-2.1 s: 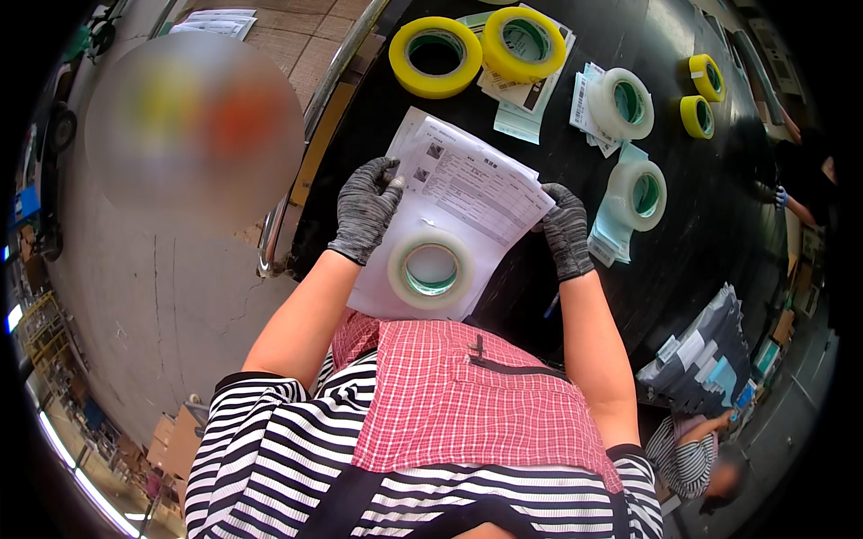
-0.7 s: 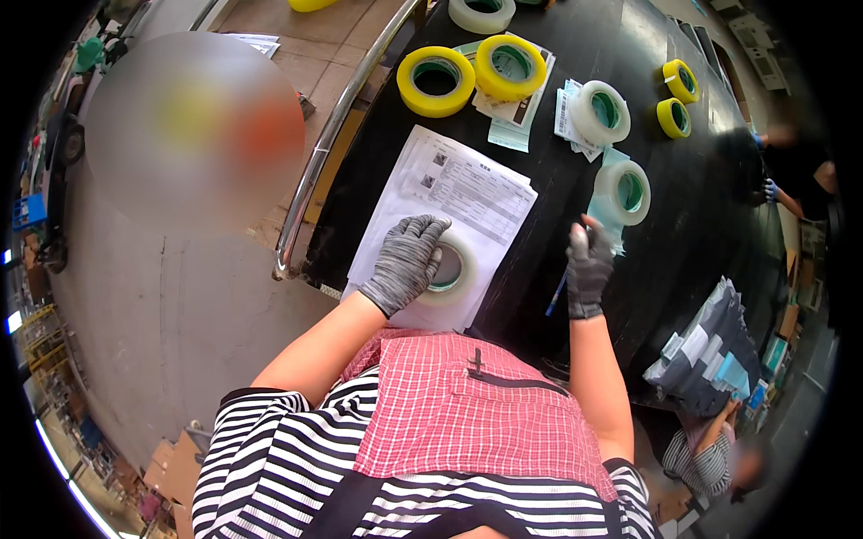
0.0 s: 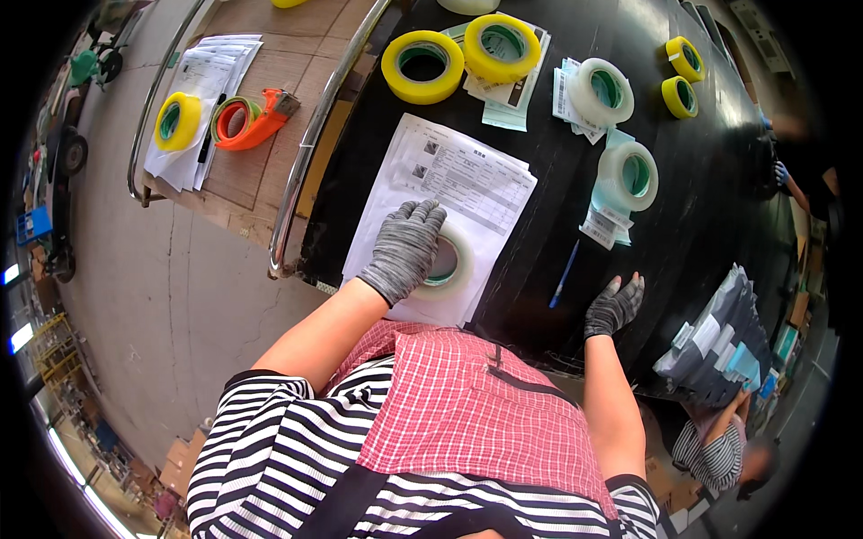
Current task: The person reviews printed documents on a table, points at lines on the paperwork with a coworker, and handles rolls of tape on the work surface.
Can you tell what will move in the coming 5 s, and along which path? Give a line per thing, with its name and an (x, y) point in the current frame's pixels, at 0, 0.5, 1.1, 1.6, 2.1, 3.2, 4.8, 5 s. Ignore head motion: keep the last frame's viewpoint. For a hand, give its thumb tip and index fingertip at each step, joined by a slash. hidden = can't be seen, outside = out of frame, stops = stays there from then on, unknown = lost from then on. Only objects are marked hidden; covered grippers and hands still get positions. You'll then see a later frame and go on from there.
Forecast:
white printed paper sheet: (442, 220) (442, 220) (442, 220) (442, 220) (438, 230) (418, 254) (417, 261) (419, 262)
left hand: (428, 242)/(438, 212) (433, 239)/(444, 193) (436, 242)/(448, 180) (433, 240)/(456, 178) (425, 259)/(429, 215) (381, 212)/(382, 195) stops

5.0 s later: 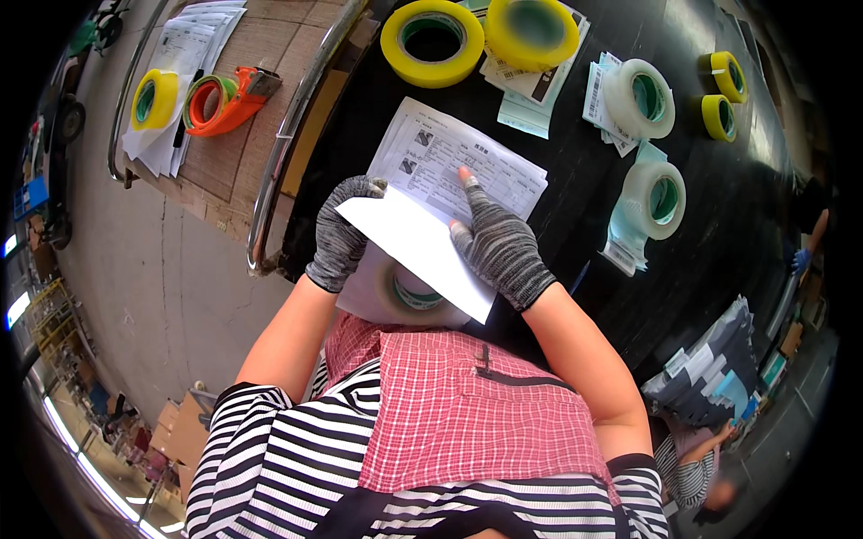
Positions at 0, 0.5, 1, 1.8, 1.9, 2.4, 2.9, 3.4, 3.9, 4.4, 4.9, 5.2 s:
right hand: (459, 226)/(471, 173) (459, 223)/(470, 168) (461, 220)/(471, 165) (461, 220)/(471, 166) (462, 221)/(471, 166) (461, 219)/(471, 164) (462, 222)/(471, 166) (461, 222)/(472, 166) (454, 218)/(431, 171) (452, 212)/(424, 168) (452, 212)/(441, 167) (458, 218)/(471, 168)

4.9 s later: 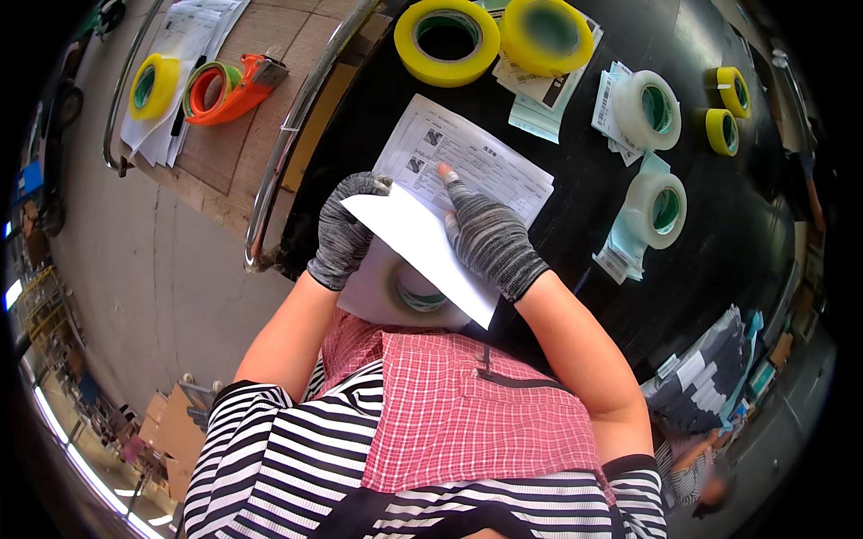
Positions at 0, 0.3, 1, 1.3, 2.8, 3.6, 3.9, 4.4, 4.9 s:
white printed paper sheet: (418, 255) (417, 253) (414, 254) (415, 254) (434, 244) (443, 215) stops
left hand: (391, 208)/(384, 190) (387, 204)/(383, 190) (385, 202)/(382, 189) (384, 203)/(381, 190) (386, 196)/(374, 163) (421, 261)/(425, 214) (411, 270)/(424, 226) (411, 266)/(425, 229) (414, 259)/(426, 223)
right hand: (458, 212)/(449, 166) (464, 218)/(478, 169) (463, 218)/(481, 169) (463, 219)/(482, 169) (526, 325)/(510, 217) (529, 207)/(536, 221) (528, 207)/(536, 222) (530, 206)/(534, 217) (531, 202)/(532, 205)

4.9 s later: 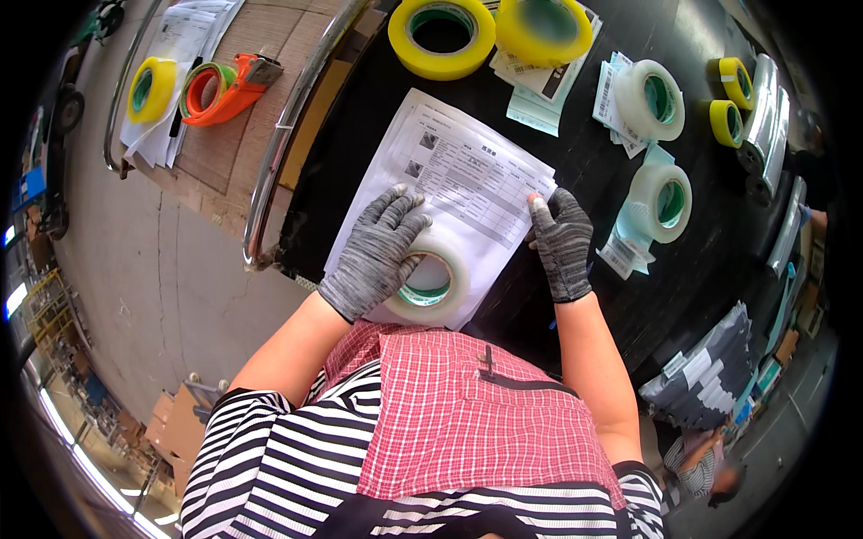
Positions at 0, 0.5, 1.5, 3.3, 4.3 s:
left hand: (413, 257)/(425, 220) (446, 269)/(450, 223) (470, 253)/(456, 204) (478, 252)/(461, 198) (487, 247)/(472, 184)
right hand: (532, 197)/(534, 200) (566, 223)/(566, 218) (620, 317)/(642, 318) unknown

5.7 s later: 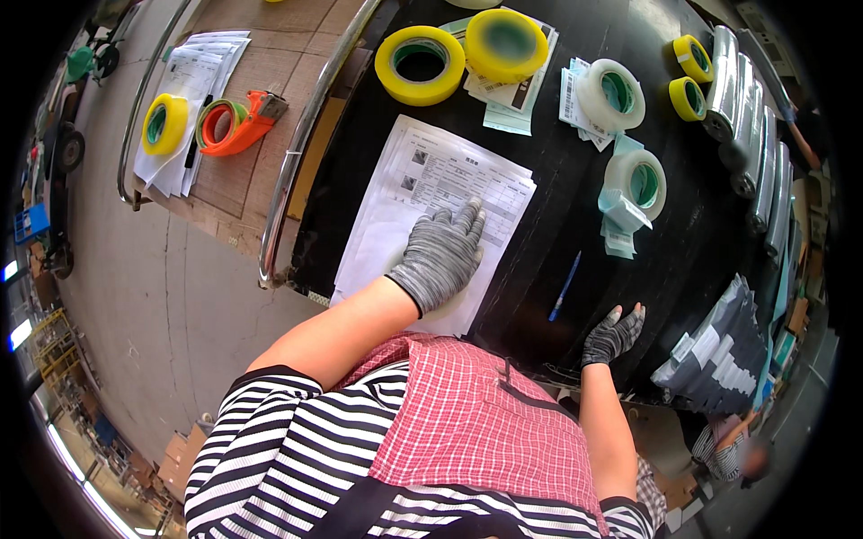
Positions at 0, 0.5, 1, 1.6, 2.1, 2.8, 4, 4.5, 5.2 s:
left hand: (477, 249)/(476, 213) (492, 315)/(507, 298) (491, 317)/(501, 302) stops

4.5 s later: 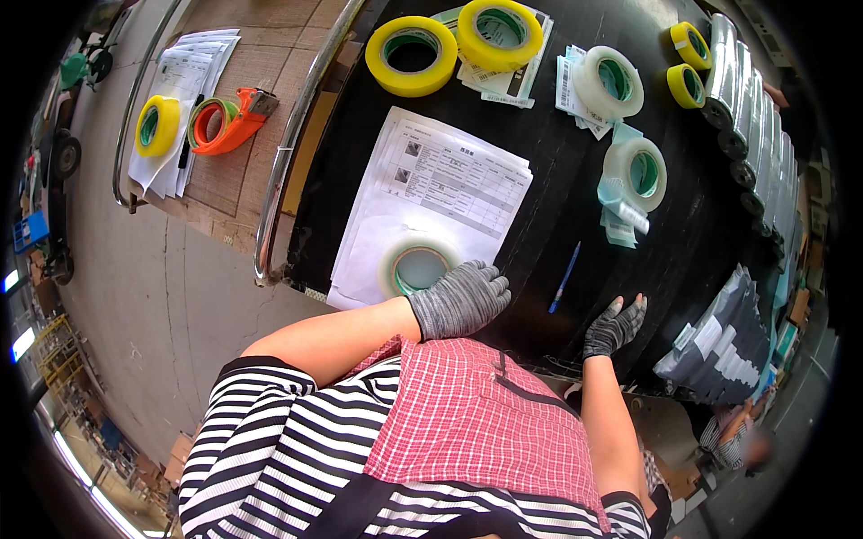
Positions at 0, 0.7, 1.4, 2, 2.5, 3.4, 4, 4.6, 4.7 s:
left hand: (491, 312)/(499, 294) (491, 312)/(499, 294) (493, 312)/(500, 296) (367, 205)/(365, 181) (364, 198)/(343, 167) (360, 200)/(342, 167) unknown

